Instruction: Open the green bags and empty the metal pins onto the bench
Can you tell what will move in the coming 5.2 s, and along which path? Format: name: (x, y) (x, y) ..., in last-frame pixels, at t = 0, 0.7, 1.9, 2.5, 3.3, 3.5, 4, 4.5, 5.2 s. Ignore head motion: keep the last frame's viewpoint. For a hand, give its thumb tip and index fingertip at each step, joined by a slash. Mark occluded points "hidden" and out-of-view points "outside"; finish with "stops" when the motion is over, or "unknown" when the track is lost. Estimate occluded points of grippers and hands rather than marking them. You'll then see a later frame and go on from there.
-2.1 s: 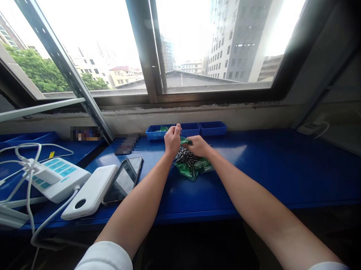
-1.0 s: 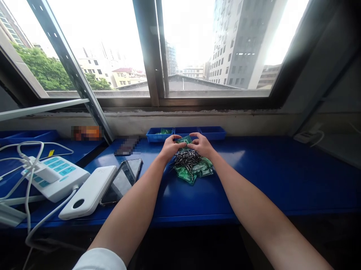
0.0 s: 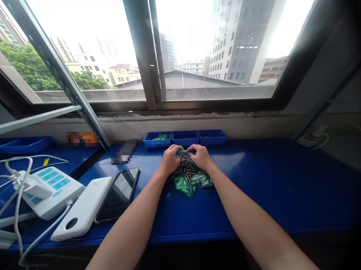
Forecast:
small green plastic bag: (184, 153) (183, 151) (164, 135) hidden hidden hidden hidden hidden hidden
left hand: (184, 153)/(185, 149) (177, 154)/(181, 153) (162, 133)/(161, 133) (173, 135)/(170, 136) (179, 157)/(180, 155) (180, 155)/(181, 154) (186, 155)/(185, 153) (188, 153)/(191, 152) (181, 152)/(182, 144)
right hand: (188, 153)/(187, 153) (190, 151)/(187, 155) (191, 152)/(190, 150) (190, 155)/(191, 153) (193, 154)/(193, 152) (192, 155)/(191, 156) (191, 155)/(192, 158) (191, 145)/(194, 156) (190, 152)/(186, 145)

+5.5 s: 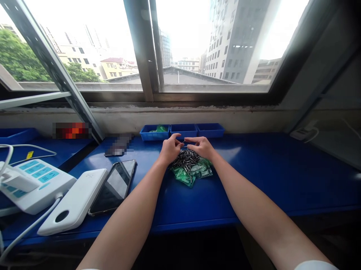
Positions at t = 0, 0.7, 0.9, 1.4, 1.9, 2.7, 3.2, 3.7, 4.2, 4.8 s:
metal pin: hidden hidden hidden hidden hidden (187, 145) (186, 141) (202, 130) hidden hidden
left hand: (182, 145)/(181, 135) (176, 147)/(179, 147) (177, 147)/(179, 147) (186, 149)/(183, 148) (187, 150)/(185, 148) (184, 145)/(186, 145) (183, 144)/(183, 143) (179, 144)/(177, 144) (176, 145)/(175, 147) (178, 146)/(175, 147)
right hand: (188, 147)/(184, 139) (202, 140)/(208, 127) (201, 142)/(206, 129) (192, 144)/(191, 145) (189, 148)/(188, 149) (190, 141)/(191, 147) (191, 141)/(189, 141) (203, 138)/(204, 128) (208, 136)/(205, 131) (204, 137)/(205, 128)

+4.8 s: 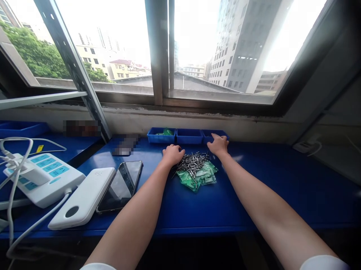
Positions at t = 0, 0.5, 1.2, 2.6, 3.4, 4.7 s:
left hand: (184, 150)/(181, 150) (185, 149)/(183, 151) (189, 148)/(187, 148) (185, 145)/(185, 143) (178, 148)/(179, 147) (182, 149)/(181, 149)
right hand: (209, 142)/(211, 134) (204, 153)/(203, 153) (205, 142)/(202, 139) (202, 141)/(201, 138) (207, 145)/(211, 134) (210, 155)/(208, 155)

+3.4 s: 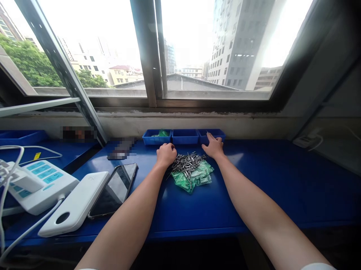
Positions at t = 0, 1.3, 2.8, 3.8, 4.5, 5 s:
metal pin: hidden (203, 154) (189, 145) (206, 131) hidden hidden
left hand: (173, 148)/(175, 147) (178, 149)/(178, 149) (185, 147)/(185, 145) (181, 150)/(179, 150) (187, 152)/(186, 150) (187, 154)/(188, 154)
right hand: (203, 144)/(207, 133) (206, 155)/(205, 154) (196, 147)/(194, 146) (203, 147)/(205, 134) (197, 150)/(196, 149) (189, 153)/(188, 150)

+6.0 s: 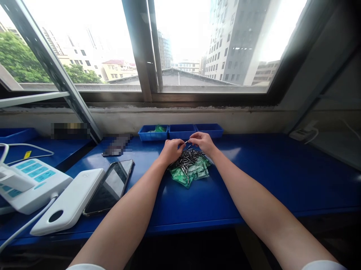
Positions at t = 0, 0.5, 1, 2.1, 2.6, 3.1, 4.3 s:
metal pin: (187, 142) (186, 141) (201, 125) hidden hidden hidden hidden
left hand: (185, 145)/(186, 145) (182, 144)/(184, 145) (180, 141)/(179, 137) (182, 147)/(182, 147) (183, 148)/(184, 150) (183, 148)/(183, 149) (185, 144)/(187, 144)
right hand: (190, 140)/(190, 138) (192, 138)/(189, 139) (202, 132)/(204, 125) (194, 146)/(191, 143) (191, 149)/(190, 149) (191, 151)/(191, 151) (189, 140)/(191, 141)

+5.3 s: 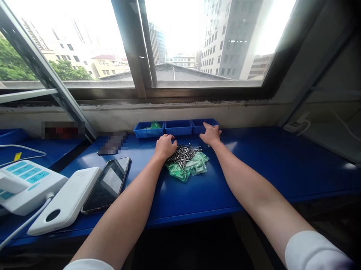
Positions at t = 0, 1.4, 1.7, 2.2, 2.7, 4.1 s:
metal pin: hidden hidden (183, 140) (183, 139) (194, 125) hidden
left hand: (176, 141)/(175, 140) (179, 143)/(178, 144) (182, 141)/(182, 141) (179, 140)/(180, 141) (179, 139)/(179, 139) (179, 144)/(180, 145)
right hand: (201, 135)/(203, 123) (184, 145)/(183, 147) (184, 139)/(183, 139) (186, 134)/(186, 138) (196, 129)/(195, 127) (182, 148)/(182, 148)

